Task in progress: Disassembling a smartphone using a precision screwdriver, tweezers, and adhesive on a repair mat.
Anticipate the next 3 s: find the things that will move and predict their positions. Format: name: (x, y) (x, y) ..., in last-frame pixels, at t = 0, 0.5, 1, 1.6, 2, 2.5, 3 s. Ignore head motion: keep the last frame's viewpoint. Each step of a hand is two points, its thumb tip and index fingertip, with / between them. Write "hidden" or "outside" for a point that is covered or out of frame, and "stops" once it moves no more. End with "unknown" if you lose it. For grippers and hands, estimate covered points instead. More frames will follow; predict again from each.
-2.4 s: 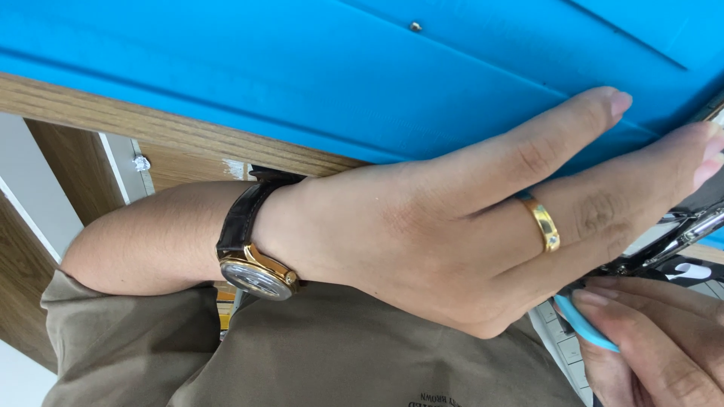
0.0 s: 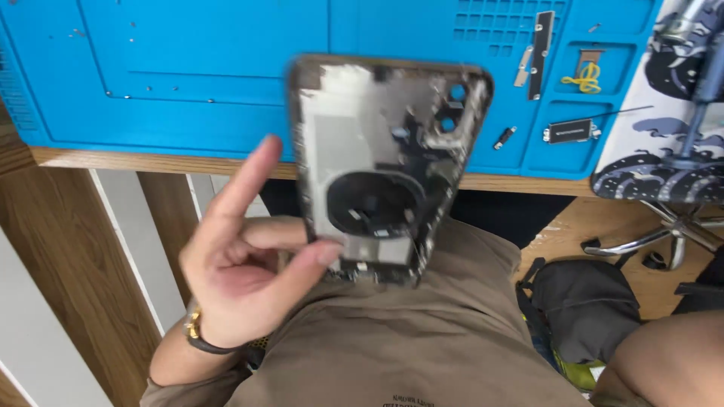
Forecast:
smartphone rear housing: (382, 170) (352, 80) (354, 92) (292, 129) (273, 129) (279, 128) (305, 129)
black precision screwdriver: hidden hidden hidden (375, 186) (320, 176) (327, 168) (353, 150)
left hand: (332, 244)/(257, 144) (312, 142)/(285, 108) (316, 145)/(292, 117) (288, 147)/(241, 121) (263, 147)/(245, 123) (269, 144)/(256, 123) (303, 135)/(268, 124)

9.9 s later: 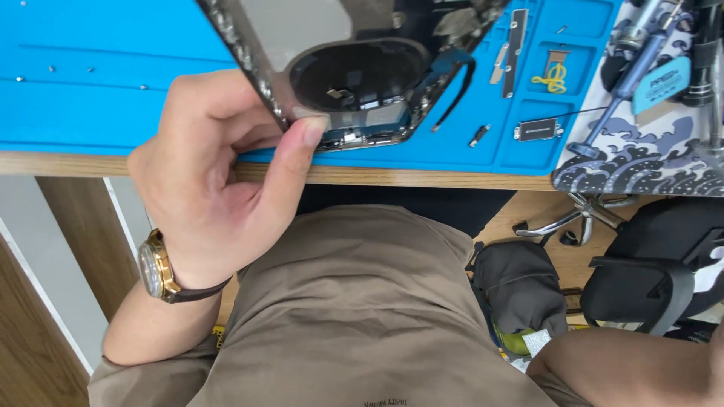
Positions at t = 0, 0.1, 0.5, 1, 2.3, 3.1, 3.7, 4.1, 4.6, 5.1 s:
smartphone rear housing: (360, 59) (358, 64) (274, 81) (260, 78) (269, 74) (274, 73) (272, 73) (274, 75) (276, 76) (280, 79)
metal tweezers: hidden hidden (438, 227) (398, 210) (407, 210) (409, 209) (405, 209) stops
left hand: (308, 118)/(275, 95) (297, 118)/(269, 95) (267, 132)/(208, 145) (255, 127)/(202, 148) (260, 125)/(207, 145) (260, 124)/(213, 143) (261, 122)/(212, 145) (259, 122)/(214, 145) (263, 126)/(216, 145) (264, 125)/(220, 148)

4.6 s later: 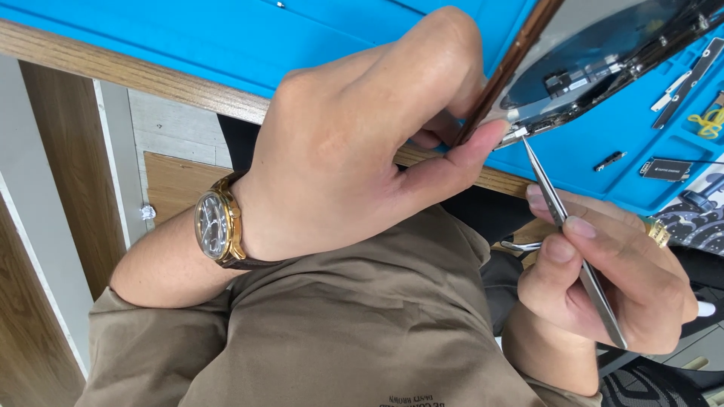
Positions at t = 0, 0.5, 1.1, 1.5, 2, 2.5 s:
smartphone rear housing: (584, 59) (583, 63) (586, 64) (582, 65) (574, 73) (576, 77)
metal tweezers: (574, 241) (576, 244) (571, 238) (646, 233) (553, 253) (560, 253)
right hand: (557, 236)/(577, 221) (561, 231)/(576, 222) (565, 243)/(584, 230) (646, 230)/(656, 220) (538, 244)/(554, 231) (541, 238)/(550, 225)

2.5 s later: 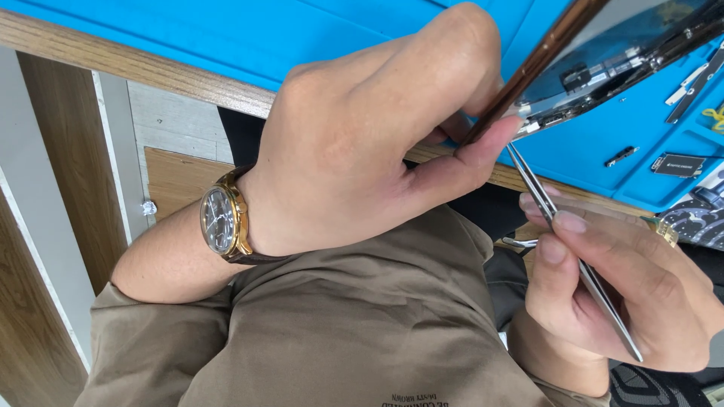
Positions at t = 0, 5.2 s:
smartphone rear housing: (602, 57) (538, 81)
left hand: (502, 103)/(451, 123) (455, 102)/outside
right hand: (553, 232)/(563, 219) (648, 192)/(659, 171)

